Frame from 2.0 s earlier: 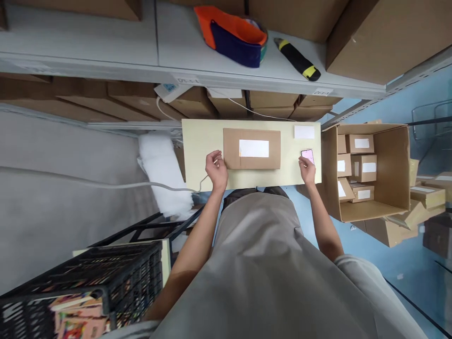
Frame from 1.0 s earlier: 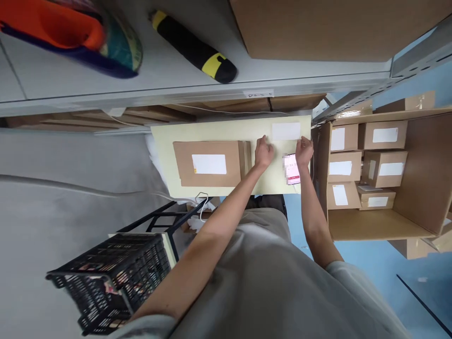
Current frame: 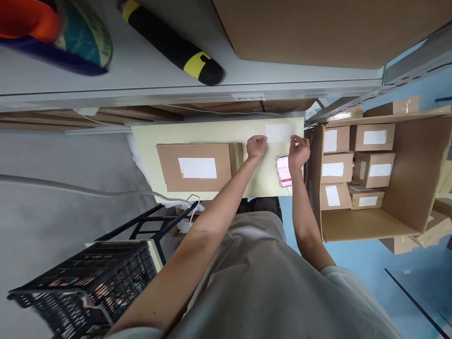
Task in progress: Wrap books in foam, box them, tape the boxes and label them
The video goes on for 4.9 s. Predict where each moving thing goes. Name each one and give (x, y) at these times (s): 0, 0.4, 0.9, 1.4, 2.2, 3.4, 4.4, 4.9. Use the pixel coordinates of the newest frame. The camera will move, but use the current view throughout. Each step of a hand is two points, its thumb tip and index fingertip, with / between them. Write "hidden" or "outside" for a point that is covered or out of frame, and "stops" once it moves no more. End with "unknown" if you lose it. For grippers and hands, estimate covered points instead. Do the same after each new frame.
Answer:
white adhesive label: (279, 133) (260, 134) (257, 133) (257, 136) (242, 148) outside outside outside
right hand: (293, 136)/(291, 137) (267, 134)/(265, 139) (268, 126)/(268, 132) (268, 125)/(268, 131) (266, 128)/(267, 134) outside/(61, 247) outside outside

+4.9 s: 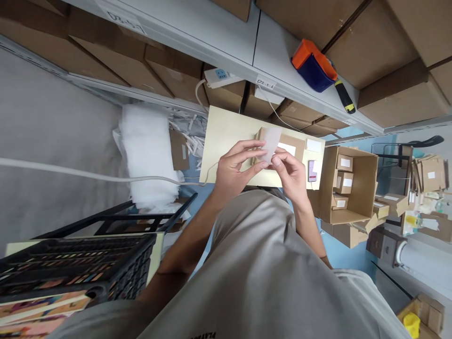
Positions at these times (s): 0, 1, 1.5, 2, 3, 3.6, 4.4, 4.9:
white adhesive label: (269, 146) (271, 149) (275, 151) (284, 153) (210, 150) (169, 160) (293, 157) (312, 177)
white label backing paper: hidden hidden hidden hidden (246, 150) (168, 104) hidden hidden
left hand: (269, 165)/(268, 153) (271, 166)/(270, 157) (275, 168)/(273, 158) (279, 169)/(280, 163) (190, 154)/(201, 156) (150, 166)/(164, 169) (292, 171)/(287, 170) (313, 180)/(307, 181)
right hand: (273, 159)/(267, 163) (273, 163)/(270, 165) (280, 166)/(276, 167) (283, 166)/(278, 168) (262, 156)/(266, 157) (166, 94)/(173, 99) (301, 147)/(297, 154) (307, 163)/(303, 162)

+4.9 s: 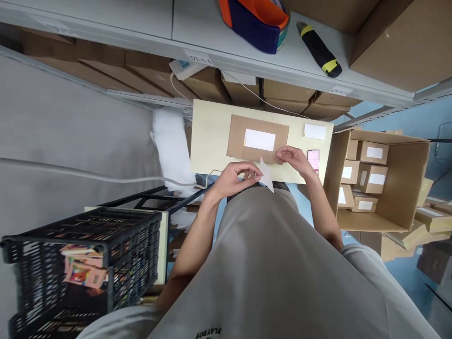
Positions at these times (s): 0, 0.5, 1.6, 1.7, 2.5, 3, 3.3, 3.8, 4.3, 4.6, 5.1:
white adhesive label: (266, 174) (279, 173) (255, 159) (254, 158) (262, 139) stops
left hand: (264, 178)/(261, 178) (271, 179)/(273, 181) (249, 153)/(250, 151) (247, 153)/(249, 154) (246, 136)/(246, 137) (248, 136)/(245, 139) (247, 139)/(246, 140) (247, 140)/(245, 141) (246, 140)/(246, 140) (246, 140)/(246, 141) (255, 144)/(244, 142)
right hand: (275, 154)/(277, 154) (281, 157)/(281, 159) (261, 163)/(266, 167) (261, 162)/(266, 167) (276, 140)/(278, 143) (275, 142)/(275, 145) (276, 143)/(275, 145) (275, 143)/(275, 146) (275, 144)/(275, 147) (276, 144)/(275, 147) (270, 144)/(274, 146)

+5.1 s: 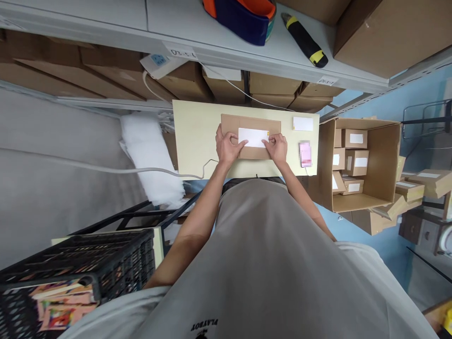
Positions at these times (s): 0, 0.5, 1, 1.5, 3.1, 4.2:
taped brown cardboard box: (251, 137) (251, 137) (251, 137) (251, 137) (250, 139) (279, 152)
white adhesive label: (254, 137) (253, 138) (252, 136) (252, 138) (253, 138) (282, 146)
left hand: (248, 141)/(237, 140) (238, 130)/(234, 131) (254, 141)/(249, 127) (248, 143)/(239, 128) (236, 159)/(213, 145) (259, 152)/(249, 138)
right hand: (263, 139)/(268, 141) (267, 135)/(265, 135) (255, 140)/(258, 127) (258, 140)/(265, 128) (271, 157)/(286, 153) (307, 172)/(307, 158)

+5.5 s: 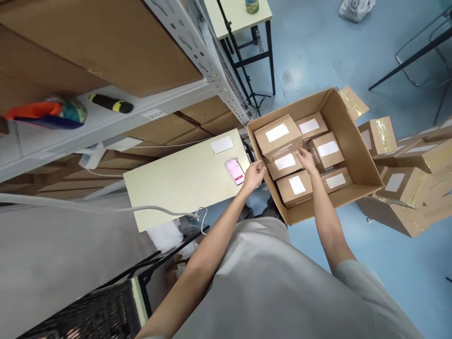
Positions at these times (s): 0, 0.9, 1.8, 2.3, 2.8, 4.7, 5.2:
left hand: (263, 168)/(263, 161) (181, 239)/(186, 235) outside outside outside unknown
right hand: (293, 150)/(296, 147) (178, 231)/(191, 214) outside outside outside unknown

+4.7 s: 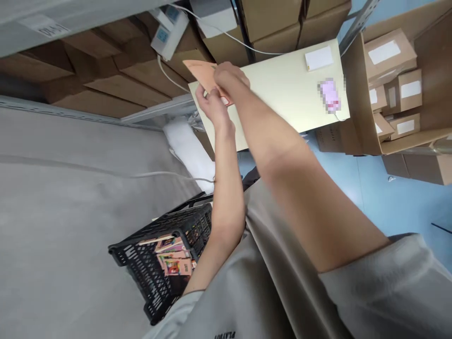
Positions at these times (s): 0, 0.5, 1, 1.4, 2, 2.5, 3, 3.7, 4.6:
small orange book: hidden hidden hidden (249, 85) (247, 80) (246, 79) (233, 83) (239, 86) (231, 81)

